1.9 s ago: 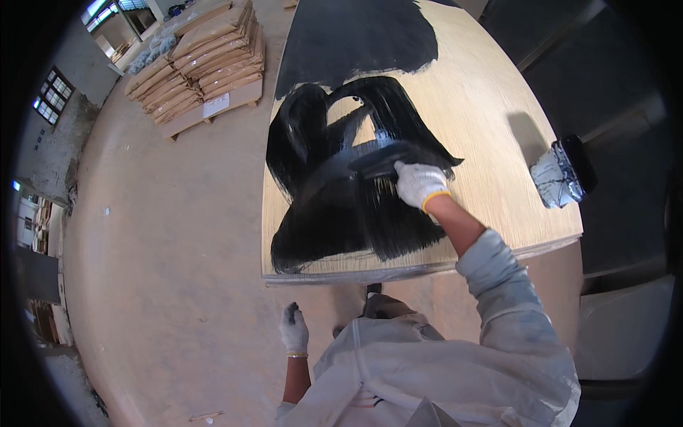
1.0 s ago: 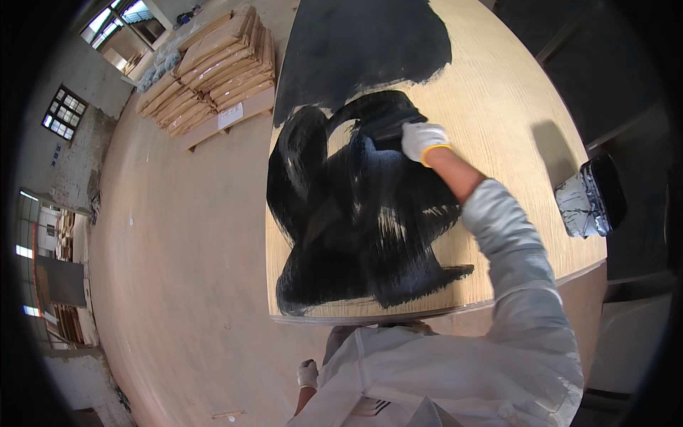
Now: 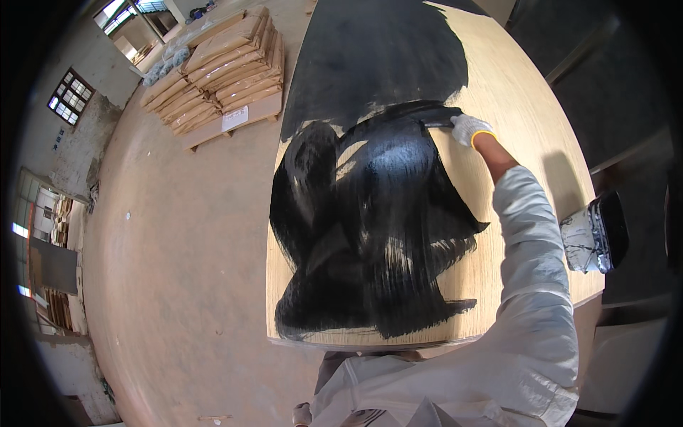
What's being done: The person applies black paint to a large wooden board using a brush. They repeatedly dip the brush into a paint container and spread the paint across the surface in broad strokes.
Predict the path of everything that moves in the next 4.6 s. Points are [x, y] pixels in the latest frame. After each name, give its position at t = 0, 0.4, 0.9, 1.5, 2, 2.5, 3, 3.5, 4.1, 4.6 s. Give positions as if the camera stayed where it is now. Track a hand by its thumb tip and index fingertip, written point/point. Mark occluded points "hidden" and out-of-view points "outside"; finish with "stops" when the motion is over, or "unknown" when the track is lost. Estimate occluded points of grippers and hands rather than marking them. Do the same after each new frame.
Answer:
wide black paint brush: [438, 117] [452, 137] [447, 166] [466, 150] [487, 180] [467, 135] [455, 112] [451, 112] [397, 113] [397, 111]
right hand: [454, 130]/[451, 123] [478, 151]/[466, 138] [488, 164]/[463, 161] [495, 148]/[477, 143] [527, 186]/[501, 179] [495, 139]/[482, 131] [485, 121]/[479, 109] [473, 116]/[470, 108] [417, 111]/[420, 112] [416, 116]/[413, 109]

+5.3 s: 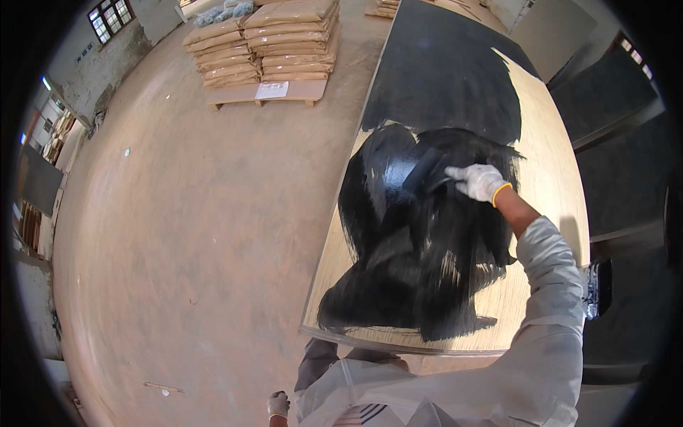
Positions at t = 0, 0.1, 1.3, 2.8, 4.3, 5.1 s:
wide black paint brush: [430, 173] [433, 168] [382, 143] [354, 171] [350, 227] [372, 231]
left hand: [282, 393]/[285, 392] [283, 392]/[285, 391] [299, 405]/[301, 403] [298, 407]/[302, 406] [310, 394]/[312, 392] [337, 412]/[338, 408]
right hand: [449, 187]/[439, 173] [462, 180]/[454, 164] [420, 145]/[399, 135] [403, 162]/[377, 161] [386, 229]/[370, 209] [414, 235]/[391, 217]

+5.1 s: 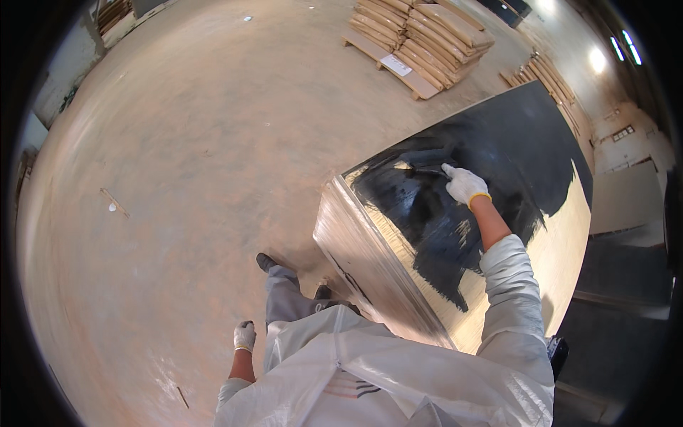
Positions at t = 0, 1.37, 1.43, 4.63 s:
wide black paint brush: [427, 164] [390, 201] [403, 189] [429, 260]
left hand: [250, 322]/[253, 320] [256, 327]/[259, 328] [257, 326]/[260, 327] [301, 401]/[301, 398]
right hand: [454, 185]/[444, 168] [428, 190]/[407, 185] [434, 186]/[414, 180] [460, 246]/[437, 249]

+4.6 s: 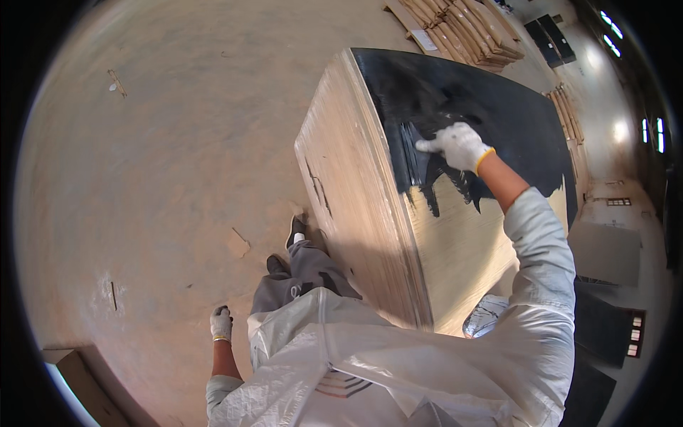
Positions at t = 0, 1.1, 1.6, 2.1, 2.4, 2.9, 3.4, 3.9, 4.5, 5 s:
wide black paint brush: [411, 155] [426, 185] [420, 199] [442, 210] [440, 212] [444, 227] [447, 236] [465, 205] [425, 191] [425, 134]
left hand: [226, 308]/[228, 305] [229, 305]/[231, 301] [229, 303]/[231, 299] [232, 304]/[234, 301] [220, 297]/[222, 294] [231, 305]/[233, 302] [222, 294]/[225, 290] [223, 264]/[225, 261] [395, 218]/[404, 197] [406, 122]/[414, 114]
right hand: [445, 148]/[421, 147] [458, 187]/[436, 185] [458, 202]/[432, 199] [477, 212]/[453, 207] [473, 209]/[448, 206] [474, 223]/[450, 221] [478, 235]/[454, 231] [493, 217]/[476, 199] [402, 201]/[411, 186] [446, 237]/[456, 227]

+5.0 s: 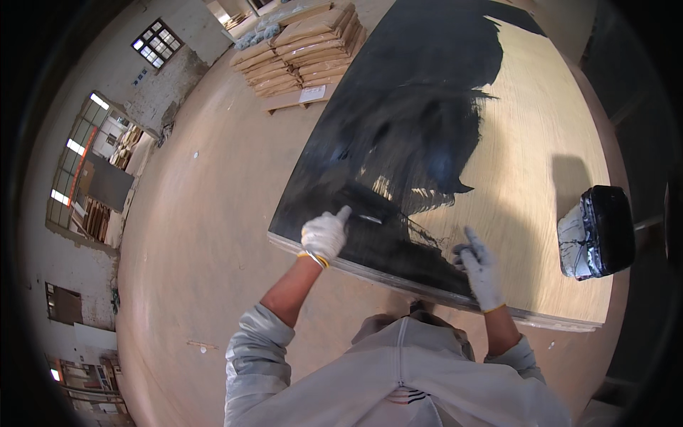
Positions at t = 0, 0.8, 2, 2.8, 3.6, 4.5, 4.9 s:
wide black paint brush: [365, 209] [367, 170] [379, 187] [371, 202] [425, 196] [433, 225] [420, 215]
left hand: [345, 226]/[343, 210] [345, 176]/[349, 167] [357, 193]/[356, 185] [358, 215]/[358, 200] [409, 205]/[399, 202] [406, 226]/[405, 214] [401, 220]/[401, 208]
right hand: [463, 254]/[464, 231] [542, 287]/[557, 274] [531, 283]/[552, 270] [528, 282]/[549, 268] [524, 282]/[544, 267] stops

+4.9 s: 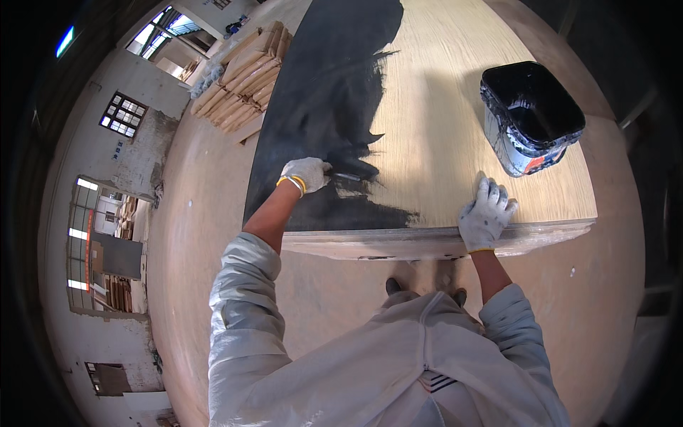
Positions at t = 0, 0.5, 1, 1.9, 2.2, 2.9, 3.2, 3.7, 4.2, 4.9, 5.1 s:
wide black paint brush: [350, 172] [349, 186] [351, 203] [334, 200] [381, 208] [357, 130] [358, 90] [372, 61] [354, 129] [385, 191] [428, 144]
left hand: [331, 181]/[333, 172] [332, 195]/[333, 186] [328, 208]/[328, 200] [325, 212]/[322, 203] [360, 224]/[356, 209] [337, 135]/[336, 132] [342, 93]/[339, 94] [355, 67]/[355, 63] [332, 136]/[332, 131] [393, 221]/[392, 222] [457, 190]/[458, 185]
right hand: [475, 204]/[488, 178] [480, 201]/[491, 175] [480, 201]/[493, 176] [476, 201]/[488, 175] [476, 204]/[488, 178] [478, 209]/[487, 185] [481, 215]/[490, 191] [479, 216]/[491, 192] [481, 226]/[491, 198] [565, 262]/[564, 240] [587, 239]/[583, 217]

